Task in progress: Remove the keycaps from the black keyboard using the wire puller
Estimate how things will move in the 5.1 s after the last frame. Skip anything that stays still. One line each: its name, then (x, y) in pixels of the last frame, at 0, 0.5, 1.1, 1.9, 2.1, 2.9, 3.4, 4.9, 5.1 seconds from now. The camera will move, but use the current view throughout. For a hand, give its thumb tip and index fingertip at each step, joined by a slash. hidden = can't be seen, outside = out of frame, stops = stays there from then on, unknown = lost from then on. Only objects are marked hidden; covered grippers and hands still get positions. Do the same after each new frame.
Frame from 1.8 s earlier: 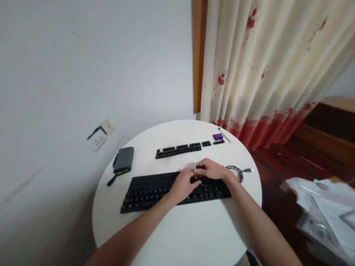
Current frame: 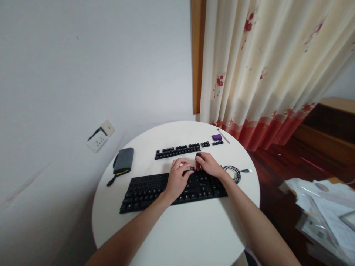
wire keycap puller with black handle: (199, 155) (231, 141) (231, 141) (230, 140) (228, 140) (202, 166) (202, 166) (198, 157) (198, 157)
black keycap: (192, 168) (203, 159) (204, 148) stops
left hand: (192, 170)/(194, 168) (204, 162)/(204, 160) (206, 149)/(204, 147) (205, 150)/(202, 144) (202, 146)/(200, 143) (195, 176)/(199, 178) (202, 182)/(200, 179) (197, 173)/(198, 170) (197, 173)/(199, 169)
right hand: (194, 156)/(196, 164) (229, 139)/(223, 144) (228, 138)/(222, 144) (228, 138)/(222, 144) (225, 138)/(220, 144) (201, 173)/(206, 176) (199, 171)/(201, 176) (195, 159)/(198, 166) (195, 159)/(199, 166)

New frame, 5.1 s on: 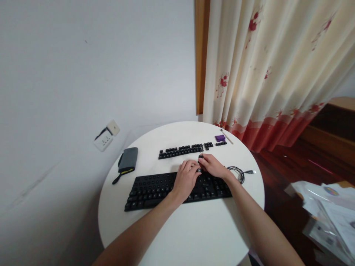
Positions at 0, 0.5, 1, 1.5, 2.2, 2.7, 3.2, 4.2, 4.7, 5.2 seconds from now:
wire keycap puller with black handle: (201, 157) (212, 146) (235, 143) (235, 141) (235, 141) (234, 141) (230, 142) (222, 143) (210, 164) (207, 170)
black keycap: (199, 170) (196, 166) (209, 158) (211, 149) (211, 147) stops
left hand: (200, 173)/(202, 169) (197, 168)/(197, 166) (209, 159)/(209, 158) (213, 151)/(212, 149) (213, 150)/(209, 140) (212, 149)/(208, 139) (209, 149)/(206, 140) (203, 146)/(203, 143) (207, 180)/(206, 177) (211, 181)/(206, 178)
right hand: (198, 159)/(202, 166) (209, 146)/(207, 155) (233, 139)/(225, 145) stops

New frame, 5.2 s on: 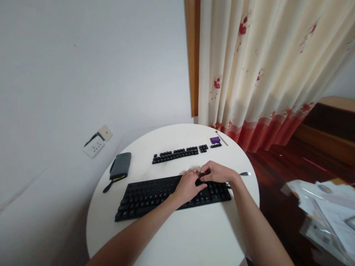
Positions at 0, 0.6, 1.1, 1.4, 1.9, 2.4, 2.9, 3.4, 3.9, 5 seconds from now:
wire keycap puller with black handle: (201, 174) (201, 165) (199, 159) (199, 159) (205, 152) (228, 144) stops
black keycap: hidden hidden (197, 172) (198, 173) (195, 168) (208, 158) (209, 150) (209, 149) hidden hidden
left hand: (206, 185)/(201, 182) (205, 182)/(203, 180) (198, 175)/(200, 171) (199, 175)/(201, 172) (196, 170)/(197, 168) (209, 160)/(209, 160) (211, 152)/(210, 145) (210, 148)/(211, 148) (212, 154)/(211, 152) (213, 154)/(213, 153)
right hand: (203, 181)/(204, 183) (199, 169)/(202, 174) (196, 162)/(199, 167) (195, 163)/(199, 167) (202, 153)/(203, 158) (225, 142)/(221, 147) stops

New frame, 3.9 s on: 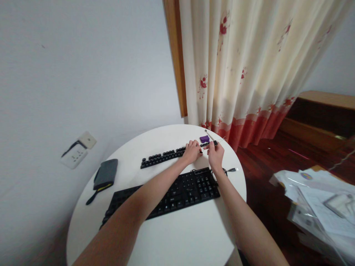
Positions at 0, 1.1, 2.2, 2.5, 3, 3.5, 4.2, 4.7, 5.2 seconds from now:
wire keycap puller with black handle: (215, 143) (216, 142) (216, 143) (216, 143) (217, 143) (216, 143) (203, 165) (201, 169) (198, 174)
left hand: (202, 154)/(201, 152) (203, 154)/(203, 153) (198, 151)/(198, 143) (199, 151)/(197, 143) (197, 148)/(195, 142) (197, 192)/(196, 178) (200, 196)/(198, 185) (197, 193)/(196, 188) (197, 193)/(198, 185)
right hand: (212, 141)/(208, 146) (213, 141)/(209, 145) (213, 141)/(209, 145) (212, 141)/(209, 146) (214, 140)/(210, 145) (213, 142)/(210, 147) (200, 168)/(202, 173) (200, 172)/(201, 177) (197, 178)/(200, 182)

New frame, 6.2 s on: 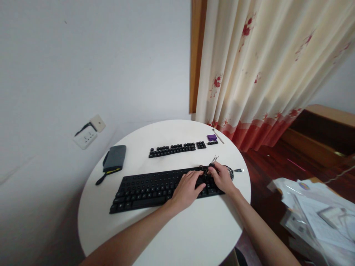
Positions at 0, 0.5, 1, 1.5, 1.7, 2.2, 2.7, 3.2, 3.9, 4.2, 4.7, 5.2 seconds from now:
wire keycap puller with black handle: (211, 166) (209, 168) (208, 167) (219, 161) (238, 157) (235, 156) (234, 157) (233, 157) (215, 162) (212, 166) (212, 164) (215, 161)
black keycap: hidden (202, 177) (203, 174) (203, 171) (207, 155) (211, 147) stops
left hand: (204, 185)/(204, 173) (203, 182)/(204, 178) (202, 182)/(206, 177) (203, 174)/(205, 171) (208, 158)/(207, 155) (213, 149)/(212, 147) (211, 148)/(207, 142) (211, 146)/(206, 140) (206, 165)/(208, 166) (209, 178)/(208, 177) (209, 177)/(209, 176) (210, 176)/(211, 173)
right hand: (210, 167)/(210, 173) (207, 170)/(206, 173) (205, 171)/(208, 175) (216, 162)/(216, 167) (235, 156)/(232, 161) (233, 157)/(229, 161) (231, 157)/(227, 161) (230, 158)/(227, 161) (214, 164)/(215, 170) (211, 168)/(211, 174) (211, 166)/(213, 173) (214, 164)/(214, 170)

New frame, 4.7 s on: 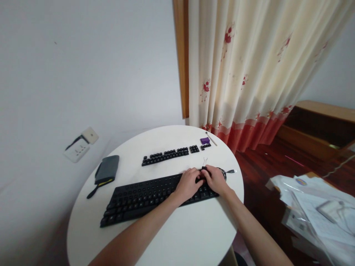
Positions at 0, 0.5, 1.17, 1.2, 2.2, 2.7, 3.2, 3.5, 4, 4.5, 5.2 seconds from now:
wire keycap puller with black handle: (204, 168) (206, 165) (208, 163) (208, 163) (221, 158) (220, 158) (219, 159) (219, 159) (219, 159) (210, 163) (207, 164)
black keycap: hidden hidden (203, 175) (203, 175) (207, 151) (206, 151) stops
left hand: (202, 181)/(201, 180) (203, 180)/(204, 177) (202, 178)/(205, 172) (202, 178)/(205, 171) (209, 153)/(208, 151) (209, 152)/(207, 145) (208, 149)/(205, 141) (208, 150)/(204, 141) (208, 149)/(204, 140) (202, 168)/(204, 169) (207, 180)/(204, 179)
right hand: (203, 170)/(206, 176) (205, 167)/(206, 174) (206, 166)/(207, 172) (206, 166)/(207, 171) (219, 159)/(215, 165) (218, 160)/(214, 165) (217, 160)/(213, 165) (217, 160)/(214, 166) (217, 161)/(214, 166) (210, 164)/(210, 170) (206, 167)/(210, 174)

